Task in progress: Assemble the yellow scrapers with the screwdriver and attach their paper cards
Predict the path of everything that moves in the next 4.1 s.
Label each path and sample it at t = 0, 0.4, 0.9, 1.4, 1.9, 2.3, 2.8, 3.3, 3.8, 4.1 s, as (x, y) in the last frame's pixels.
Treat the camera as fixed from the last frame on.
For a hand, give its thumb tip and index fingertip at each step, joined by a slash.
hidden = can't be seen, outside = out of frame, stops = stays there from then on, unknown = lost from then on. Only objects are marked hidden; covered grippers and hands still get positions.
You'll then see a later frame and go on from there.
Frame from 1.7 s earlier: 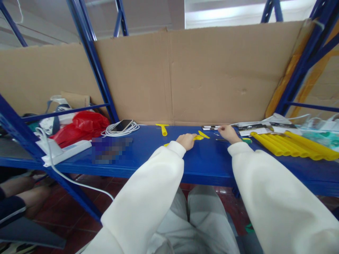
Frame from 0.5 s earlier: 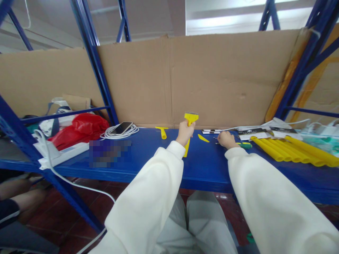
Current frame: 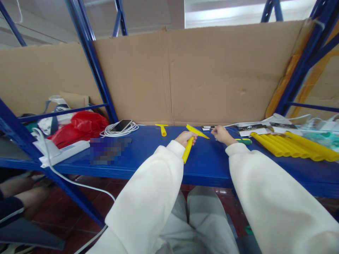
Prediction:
right hand: (213, 133)/(210, 134) (203, 132)/(201, 133) (201, 134)/(200, 135) (200, 134)/(201, 135) (201, 133)/(202, 131) (199, 133)/(201, 130) (200, 134)/(201, 129) (200, 135)/(201, 130) (200, 134)/(202, 129) (200, 133)/(201, 128)

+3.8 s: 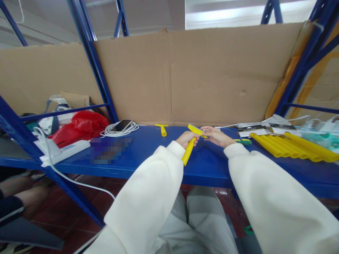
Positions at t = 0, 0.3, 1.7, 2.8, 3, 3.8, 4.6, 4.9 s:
green and yellow screwdriver: (239, 142) (239, 142) (213, 139) (209, 128) stops
left hand: (200, 136)/(200, 135) (199, 135)/(200, 134) (194, 135)/(195, 133) (192, 137)/(191, 136) stops
right hand: (200, 134)/(202, 129) (200, 133)/(201, 128) (217, 142)/(216, 139) (211, 122)/(215, 123) (211, 122)/(215, 123) (213, 120)/(215, 121) (214, 116)/(219, 121) (216, 116)/(218, 119)

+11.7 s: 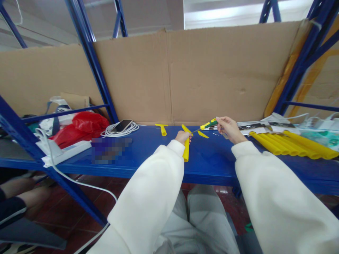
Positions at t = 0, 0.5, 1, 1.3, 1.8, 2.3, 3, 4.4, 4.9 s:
green and yellow screwdriver: (207, 125) (207, 126) (207, 124) (207, 124) (207, 125) (207, 125) (208, 125) (198, 140) (201, 141)
left hand: (192, 135)/(192, 135) (192, 135)/(193, 136) (192, 136)/(191, 135) (192, 136)/(191, 135) (191, 136)/(192, 135) (191, 136)/(192, 135) (192, 136)/(193, 135) (192, 135)/(195, 135) (198, 139)/(197, 128)
right hand: (214, 117)/(218, 121) (214, 116)/(218, 121) (213, 118)/(215, 119) (214, 117)/(217, 120) (213, 117)/(216, 121) (211, 118)/(216, 123) (213, 116)/(218, 122) (203, 139)/(206, 138) (216, 133)/(214, 134)

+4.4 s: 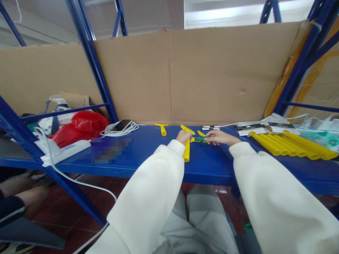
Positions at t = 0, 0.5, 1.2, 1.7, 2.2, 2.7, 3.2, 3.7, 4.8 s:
yellow scraper with long handle: (188, 143) (191, 143) (192, 142) (192, 142) (192, 142) (192, 140) (195, 134) (195, 133) (193, 135)
left hand: (192, 135)/(194, 135) (197, 139)/(197, 128) (196, 140)/(204, 132) (196, 139)/(204, 132) (196, 140)/(203, 132) (194, 138)/(200, 132) (195, 138)/(203, 134) (196, 138)/(203, 135) (193, 140)/(199, 133)
right hand: (202, 139)/(206, 138) (215, 133)/(213, 134) (219, 136)/(213, 134) unknown

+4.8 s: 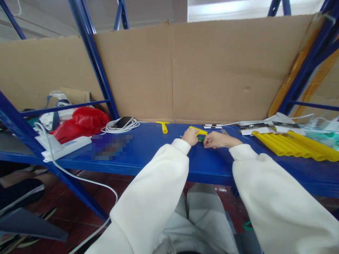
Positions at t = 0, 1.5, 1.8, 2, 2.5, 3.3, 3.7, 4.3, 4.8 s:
yellow scraper with long handle: (194, 133) (199, 129) (199, 129) (199, 129) (199, 129) (199, 131) (195, 136) (195, 138) (197, 140)
left hand: (195, 138)/(201, 132) (198, 136)/(205, 132) (198, 136)/(206, 132) (197, 136)/(206, 132) (198, 136)/(205, 133) (198, 139)/(206, 128) (199, 135)/(202, 121) (204, 135)/(199, 124) (206, 139)/(205, 128)
right hand: (205, 147)/(205, 147) (206, 132)/(208, 132) (204, 131)/(208, 132) (203, 131)/(208, 132) (207, 132)/(209, 132) (207, 126)/(211, 131) (219, 128)/(218, 130) (222, 134)/(218, 134) (223, 135)/(220, 136)

